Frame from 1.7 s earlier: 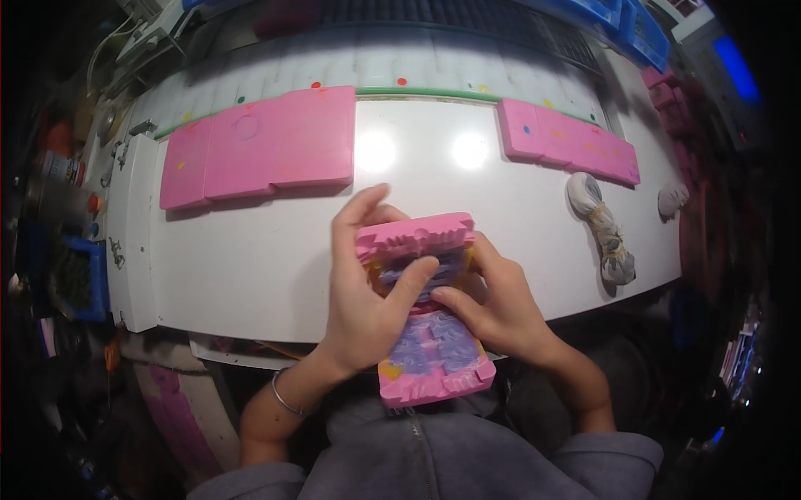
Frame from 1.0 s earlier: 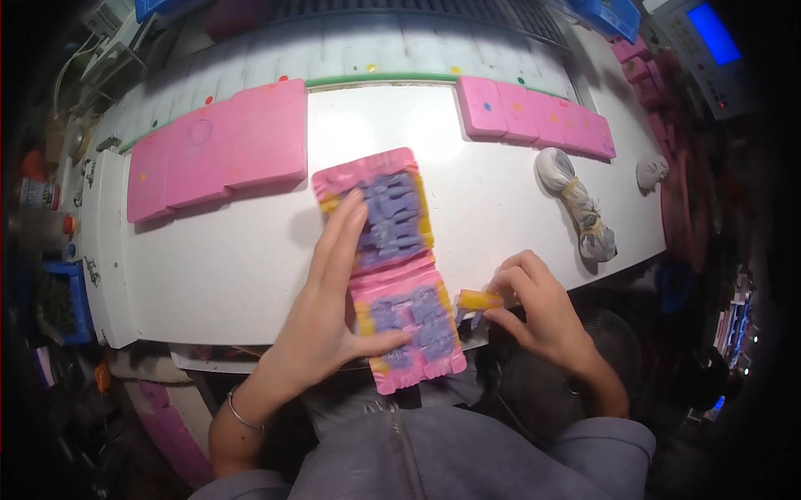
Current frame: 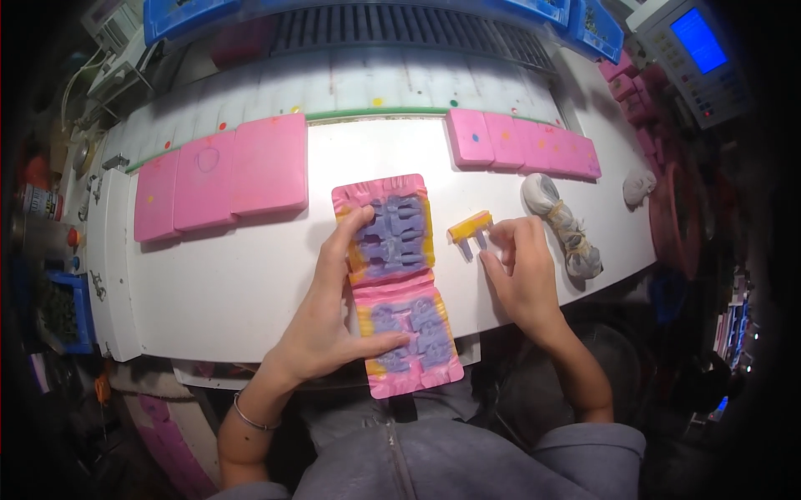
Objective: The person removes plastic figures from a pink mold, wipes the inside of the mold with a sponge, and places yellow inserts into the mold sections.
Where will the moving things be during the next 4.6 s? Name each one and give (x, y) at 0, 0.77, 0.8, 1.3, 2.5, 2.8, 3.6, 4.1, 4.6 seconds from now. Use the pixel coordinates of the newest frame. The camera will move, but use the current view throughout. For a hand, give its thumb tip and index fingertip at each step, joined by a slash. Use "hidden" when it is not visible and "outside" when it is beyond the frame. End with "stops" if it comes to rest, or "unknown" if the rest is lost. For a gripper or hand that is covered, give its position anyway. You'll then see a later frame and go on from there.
pink mold with purple lining: (396, 287) (386, 289) (385, 289) (394, 290) (401, 296) (400, 297) (394, 299) (390, 304) (392, 306)
yellow insert with purple prongs: (472, 231) (361, 249) (362, 249) (368, 250) (374, 259) (372, 261) (357, 262) (353, 264) (353, 269)
left hand: (406, 343)/(361, 211) (414, 327)/(320, 199) (414, 323)/(317, 199) (349, 259)/(354, 231) (366, 258)/(363, 229) (356, 248)/(366, 227) (375, 241)/(374, 221) (368, 246)/(360, 215) (370, 276)/(357, 237)
right hand: (488, 256)/(497, 233) (392, 251)/(387, 235) (392, 250)/(387, 233) (400, 263)/(389, 237) (406, 241)/(422, 185) (408, 242)/(422, 191) (407, 234)/(408, 188) (377, 272)/(414, 180) (389, 273)/(404, 188)

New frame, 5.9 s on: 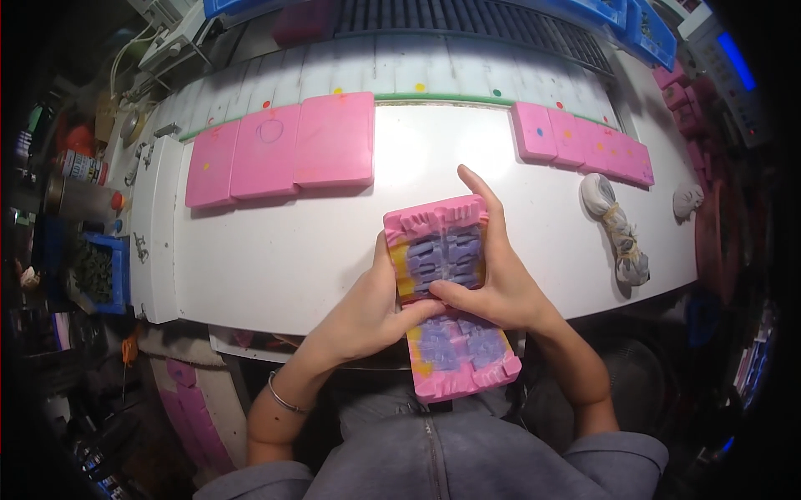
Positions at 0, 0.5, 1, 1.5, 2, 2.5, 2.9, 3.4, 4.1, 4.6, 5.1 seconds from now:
pink mold with purple lining: (448, 300) (445, 301) (454, 279) (456, 301) (460, 303) (464, 323) (464, 323) (466, 321) (443, 283) (193, 144) (182, 89)
yellow insert with purple prongs: (412, 266) (412, 263) (418, 265) (420, 280) hidden hidden hidden hidden hidden hidden hidden
left hand: (440, 298)/(423, 231) (416, 294)/(421, 261) (418, 290)/(409, 225) (409, 289)/(417, 262) (414, 305)/(426, 272) (441, 340)/(445, 273) (449, 359)/(441, 293) (454, 351)/(443, 292) (389, 325)/(451, 270) (182, 164)/(238, 161) (194, 98)/(177, 106)
right hand: (437, 289)/(467, 172) (443, 288)/(471, 167) (473, 286)/(473, 203) (478, 297)/(485, 210) (493, 301)/(481, 266) (475, 355)/(501, 322) (478, 343)/(492, 293) (472, 345)/(494, 293) (470, 277)/(472, 237) (469, 191)/(459, 195) (449, 205)/(442, 213)

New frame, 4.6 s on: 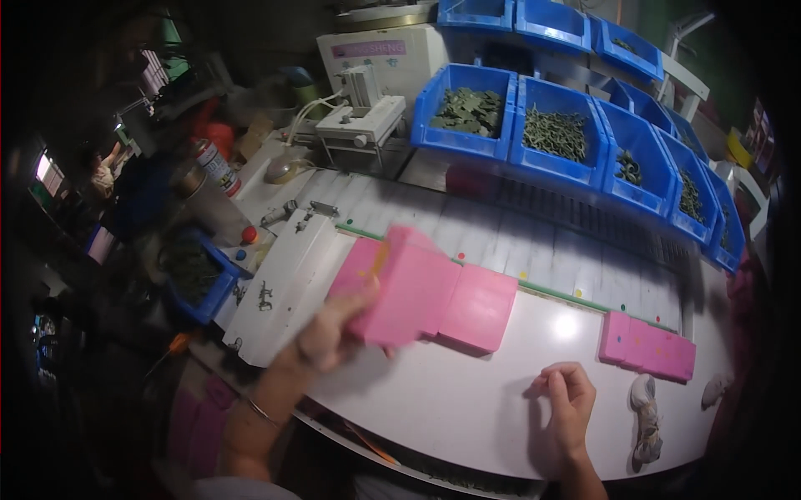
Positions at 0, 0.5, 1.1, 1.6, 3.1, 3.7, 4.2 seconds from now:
pink mold with purple lining: (403, 290) (350, 180) (342, 172) hidden hidden hidden hidden
pink mold with yellow lining: (479, 309) (479, 309) (479, 309) (503, 360) (491, 396) (494, 392) (497, 391)
left hand: (361, 277)/(404, 296) (353, 190)/(332, 185) (432, 217)/(399, 191) (518, 385)/(539, 330) (472, 406)/(484, 346) (482, 392)/(472, 381) (473, 356)/(473, 383)
right hand: (553, 373)/(545, 374) (535, 379)/(527, 383) (526, 379)/(520, 382) (550, 374)/(546, 384) (510, 428)/(513, 392) (492, 412)/(501, 378) (498, 410)/(511, 394)

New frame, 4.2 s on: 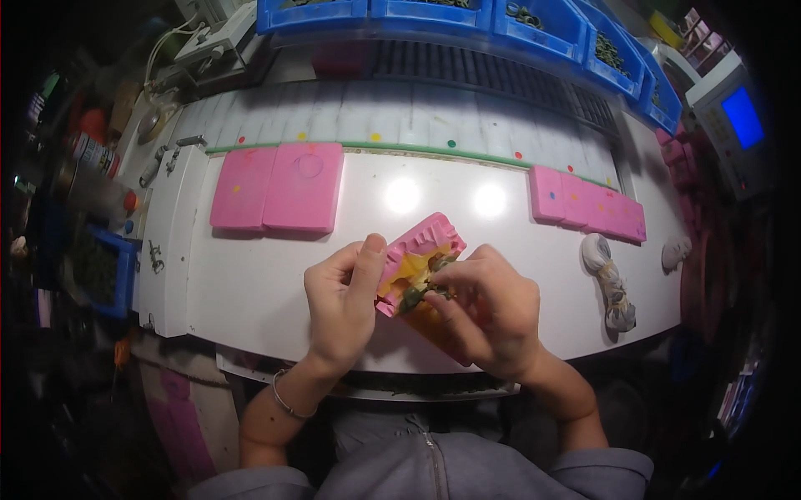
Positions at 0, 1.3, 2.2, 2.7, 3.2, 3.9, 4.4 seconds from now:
pink mold with yellow lining: (423, 278) (401, 252) stops
cluster of green skull figures: (423, 282) (458, 354) (449, 350) (452, 373) (466, 383) (470, 374) (465, 352)
yellow three-pronged insert: hidden (497, 348) (484, 345) (492, 357) (489, 360) (515, 328) (515, 305)
yellow three-pronged insert: hidden (414, 348) (392, 351) hidden hidden hidden hidden
left hand: (377, 240)/(391, 273) (462, 378)/(466, 352) (452, 363)/(450, 338) (482, 402)/(478, 399) (496, 399)/(485, 410) (494, 367)/(500, 368) (489, 343)/(489, 353)
right hand: (431, 299)/(439, 276) (491, 328)/(483, 330) (489, 338)/(485, 327) (459, 357)/(479, 353) (487, 337)/(494, 356) (533, 276)/(521, 315) (549, 259)/(532, 292)

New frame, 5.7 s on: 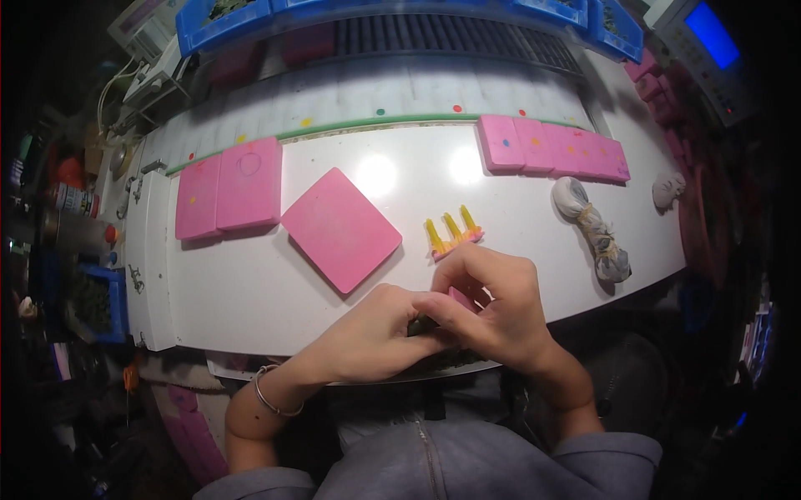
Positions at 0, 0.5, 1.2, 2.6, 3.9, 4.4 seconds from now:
pink mold with yellow lining: (342, 230) (342, 230) (342, 230) (331, 230) (375, 235) (390, 234)
cluster of green skull figures: (423, 327) (443, 353) (433, 372) (587, 212) hidden hidden
yellow three-pronged insert: (458, 300) (466, 328) (503, 264) (499, 257) stops
tied white cloth sponge pouch: (592, 229) (592, 229) (592, 229) hidden (464, 260) (444, 277)
left hand: (450, 342)/(456, 323) (473, 359)/(464, 355) (462, 378)/(467, 374) (327, 262)/(281, 196) (413, 313)/(356, 199) (417, 316)/(371, 203)
right hand: (418, 296)/(445, 292) (460, 292)/(467, 318) (513, 217)/(501, 251) (613, 225)/(613, 216) (506, 294)/(461, 255) (478, 311)/(433, 280)

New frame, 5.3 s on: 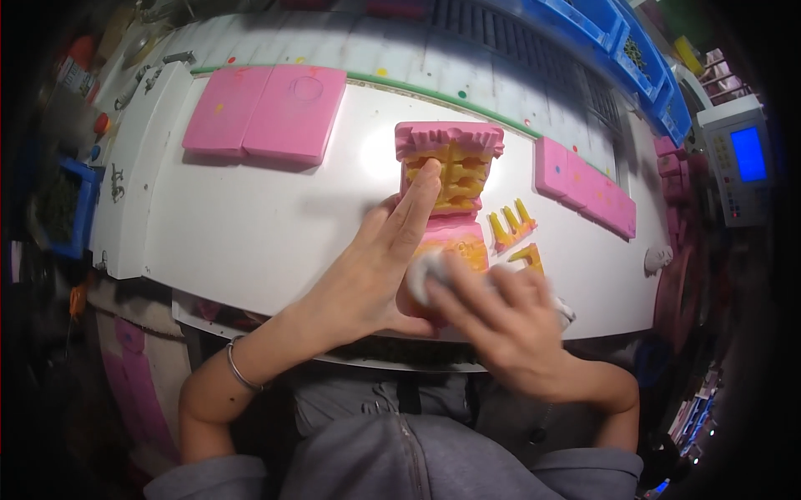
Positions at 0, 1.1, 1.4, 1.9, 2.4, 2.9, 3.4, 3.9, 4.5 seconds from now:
pink mold with yellow lining: (444, 221) (460, 222) (457, 228) (460, 231) (466, 234) (461, 239) (459, 266) (462, 280) (464, 283)
yellow three-pronged insert: (528, 259) (528, 259) (528, 259) (528, 259) (528, 259) (528, 259) (528, 259) (519, 279) (524, 279)
tied white cloth sponge pouch: (478, 290) (501, 180) (500, 177) (496, 200) (491, 205) (493, 179) (590, 260) stops
left hand: (433, 320)/(435, 170) (448, 290)/(433, 143) (452, 293)/(431, 140) (453, 276)/(423, 125) (467, 276)/(428, 125) (467, 278)/(417, 133) (448, 315)/(441, 170) (453, 336)/(456, 191) (454, 330)/(454, 192)
right hand: (472, 321)/(445, 278) (503, 202)/(476, 157) (499, 203)/(474, 154) (484, 222)/(453, 178) (478, 244)/(457, 195) (487, 203)/(450, 157) (568, 268)/(577, 241) (514, 287)/(521, 261) (503, 298)/(534, 257)

